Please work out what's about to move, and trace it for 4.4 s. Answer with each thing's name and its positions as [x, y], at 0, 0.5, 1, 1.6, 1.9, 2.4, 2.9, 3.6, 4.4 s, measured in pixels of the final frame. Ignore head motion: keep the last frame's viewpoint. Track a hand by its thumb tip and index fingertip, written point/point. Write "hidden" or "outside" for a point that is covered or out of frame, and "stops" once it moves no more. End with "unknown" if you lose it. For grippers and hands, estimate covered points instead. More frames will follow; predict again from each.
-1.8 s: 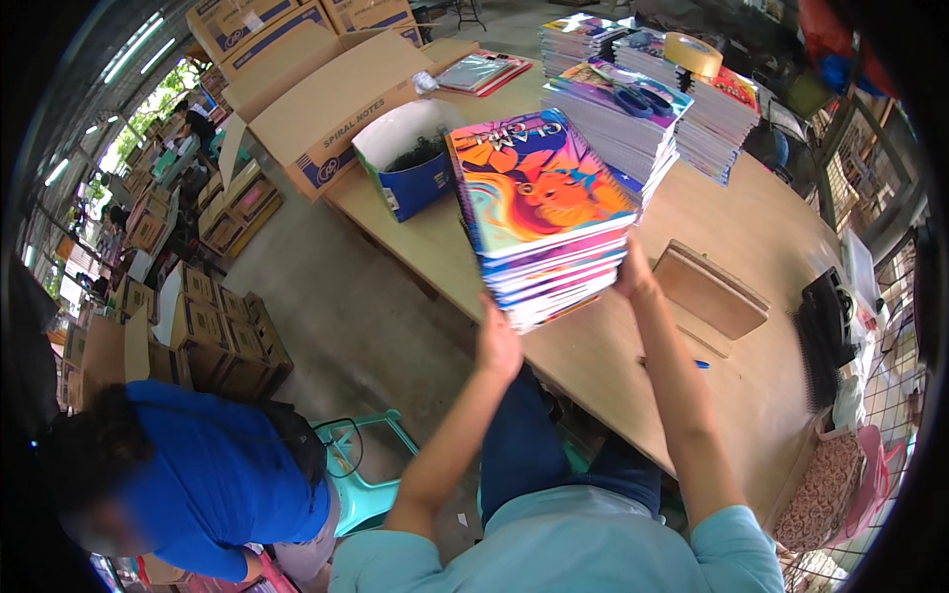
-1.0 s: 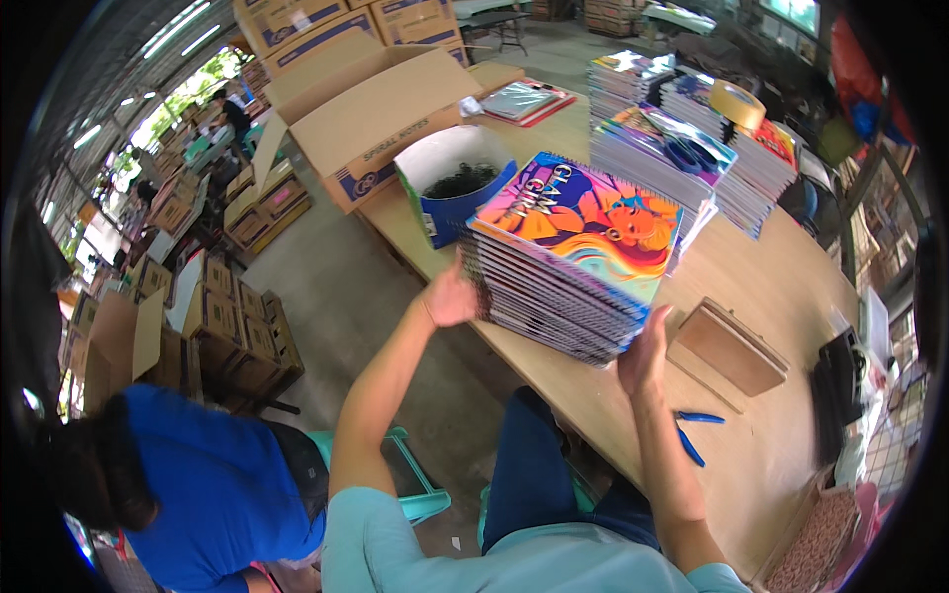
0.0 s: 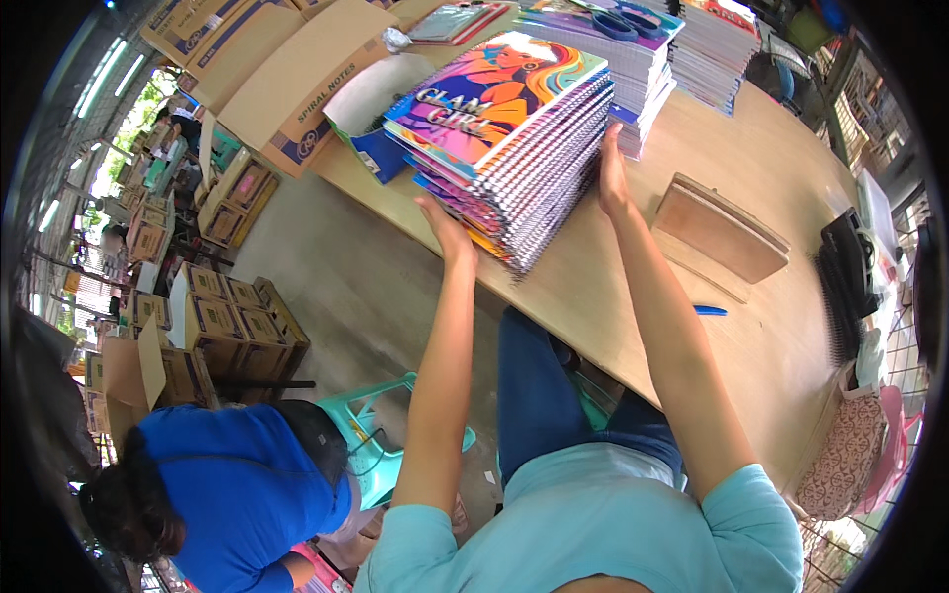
stack of Glam Girl spiral notebooks: [507, 145] [492, 148] [476, 147] [488, 143] [484, 150] [476, 158] stops
blue-handled cutting pliers: [706, 311] [706, 311] [706, 311] [706, 311] [706, 311] [706, 311] [588, 305] [545, 275] [552, 277]
left hand: [405, 197]/[426, 178] [399, 167]/[441, 151] [347, 167]/[389, 137] [338, 144]/[379, 115] [402, 178]/[440, 164] [407, 265]/[403, 245] [511, 264]/[475, 252] [508, 265]/[487, 255] [500, 266]/[487, 256]
right hand: [617, 124]/[591, 126] [615, 137]/[579, 156] [615, 109]/[572, 133] [601, 106]/[608, 104] [546, 175]/[598, 169] [660, 337]/[676, 290] [558, 297]/[578, 261] [531, 275]/[553, 250] [529, 279]/[554, 258]

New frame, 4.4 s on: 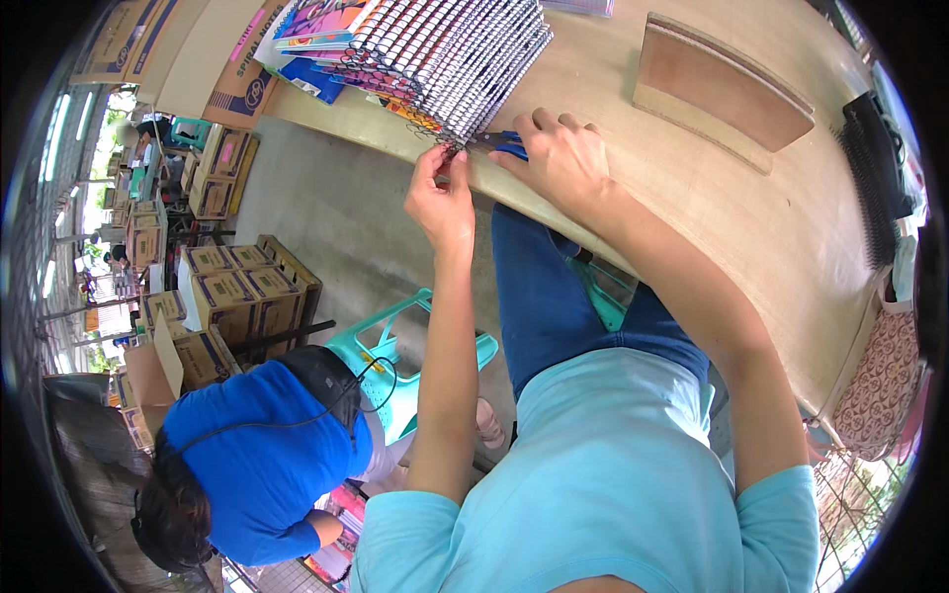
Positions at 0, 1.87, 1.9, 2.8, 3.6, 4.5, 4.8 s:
blue-handled cutting pliers: [501, 144] [483, 131] [483, 130] [489, 121] [491, 121] [480, 116] [483, 107]
bunch of black wire clippings: [449, 153] [434, 144] [434, 144] [427, 142] [421, 137] [420, 130] [417, 127]
left hand: [463, 153]/[447, 146] [444, 141]/[431, 133] [445, 140]/[432, 133] [439, 138]/[430, 131] [431, 131]/[425, 124] [425, 132]/[414, 122] [422, 132]/[408, 121]
right hand: [498, 161]/[525, 134] [476, 152]/[507, 124] [477, 152]/[508, 125] [481, 143]/[511, 112] [478, 142]/[511, 116] [464, 141]/[500, 116] [465, 134]/[498, 106]

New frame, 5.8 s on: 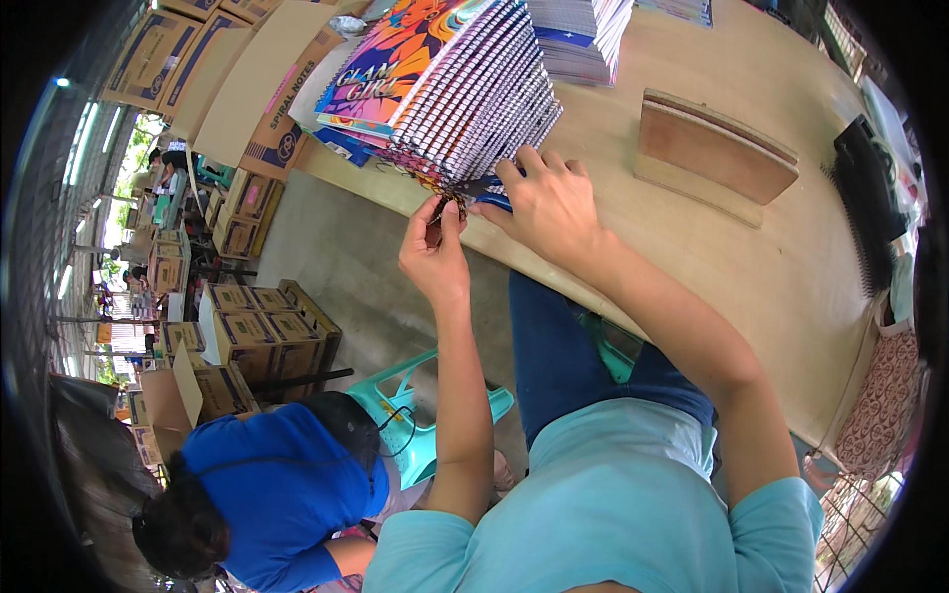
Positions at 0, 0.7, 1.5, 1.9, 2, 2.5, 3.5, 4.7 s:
blue-handled cutting pliers: [486, 191] [526, 185] [513, 186] [504, 186] [501, 186] [499, 188] [485, 180] [481, 173]
bunch of black wire clippings: [449, 202] [457, 221] hidden hidden hidden hidden hidden hidden
left hand: [447, 203]/[441, 196] [438, 214]/[436, 206] [445, 210]/[416, 200] [447, 196]/[429, 194] [448, 194]/[430, 193] [443, 194]/[428, 191] [440, 191]/[424, 183] [428, 185]/[415, 179]
right hand: [484, 212]/[510, 177] [517, 204]/[548, 181] [510, 210]/[531, 170] [500, 210]/[520, 171] [497, 208]/[517, 170] [494, 211]/[519, 182] [487, 209]/[511, 176] [483, 195]/[507, 164]

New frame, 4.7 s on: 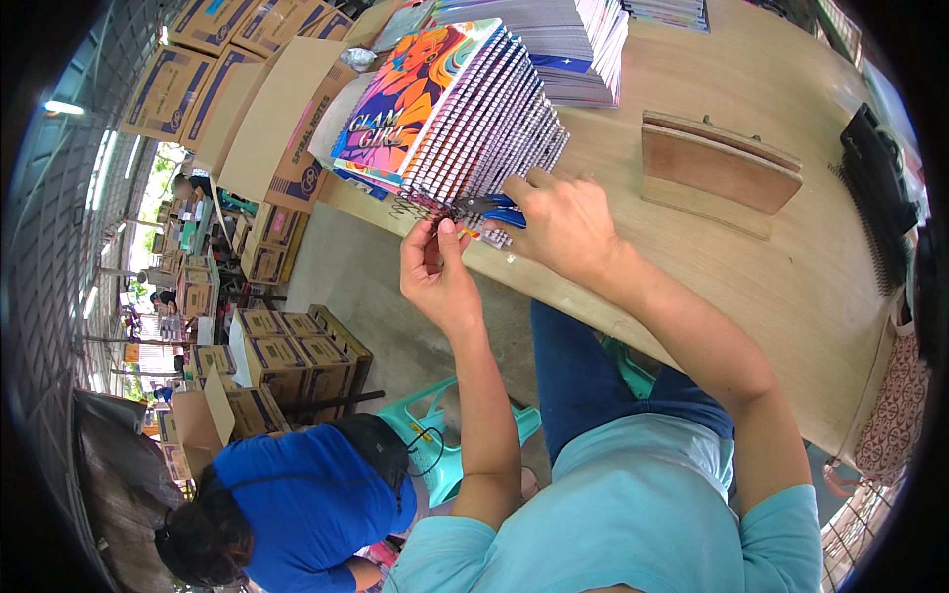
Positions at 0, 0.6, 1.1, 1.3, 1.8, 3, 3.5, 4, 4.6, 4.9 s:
blue-handled cutting pliers: [492, 209] [488, 200] [481, 199] [476, 188] [475, 187] [469, 189] [703, 185] [670, 182] [513, 201] [483, 201]
bunch of black wire clippings: [439, 219] [428, 215] [425, 212] [419, 211] [412, 210] [418, 206] [297, 139] hidden hidden hidden
left hand: [443, 223]/[431, 217] [432, 220]/[420, 212] [427, 215]/[413, 210] [423, 211]/[412, 205] [416, 210]/[405, 203] [422, 205]/[407, 193] [305, 134]/[295, 134] [293, 95]/[296, 91] [403, 103]/[407, 69] [442, 125]/[444, 84]
right hand: [495, 230]/[516, 199] [491, 224]/[510, 187] [483, 221]/[502, 182] [477, 209]/[498, 167] [476, 212]/[500, 168] [473, 209]/[496, 176] [716, 172]/[681, 153] [677, 180]/[649, 142] [518, 227]/[516, 173] [485, 225]/[485, 170]

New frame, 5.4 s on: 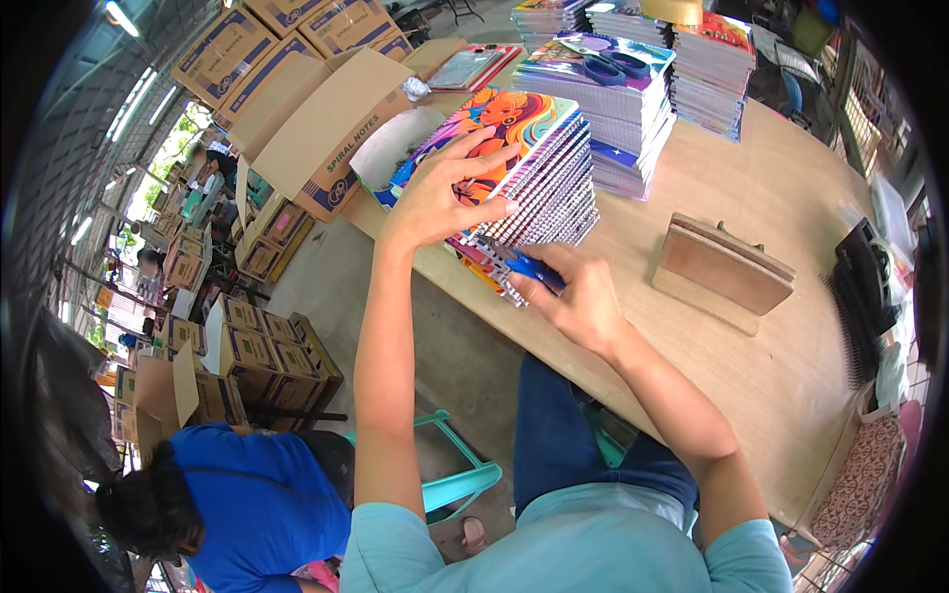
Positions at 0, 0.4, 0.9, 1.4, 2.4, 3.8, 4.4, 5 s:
blue-handled cutting pliers: [526, 267] [525, 268] [528, 268] [529, 274] [528, 283] [545, 302] [536, 292] [539, 288]
right hand: [517, 280]/[521, 263] [518, 287]/[535, 246] [519, 283]/[533, 257] [521, 284]/[537, 257] [526, 292]/[542, 272] [532, 292]/[529, 297] [533, 295]/[535, 290] [533, 301]/[541, 286]

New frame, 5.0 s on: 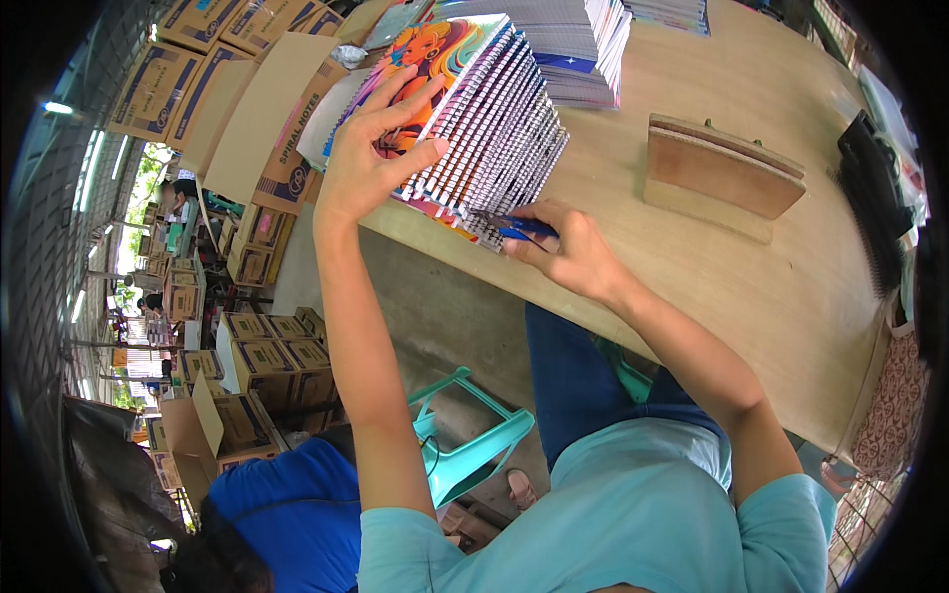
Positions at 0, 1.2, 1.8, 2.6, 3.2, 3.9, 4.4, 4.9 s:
blue-handled cutting pliers: [515, 227] [517, 243] [511, 241] [521, 247] [529, 249] [526, 248] [526, 244] [538, 242]
right hand: [511, 243]/[517, 224] [512, 253]/[520, 239] [514, 254]/[521, 242] [520, 255]/[530, 231] [532, 262]/[534, 231] [528, 264]/[533, 230] [530, 256]/[531, 244] [537, 253]/[546, 241]

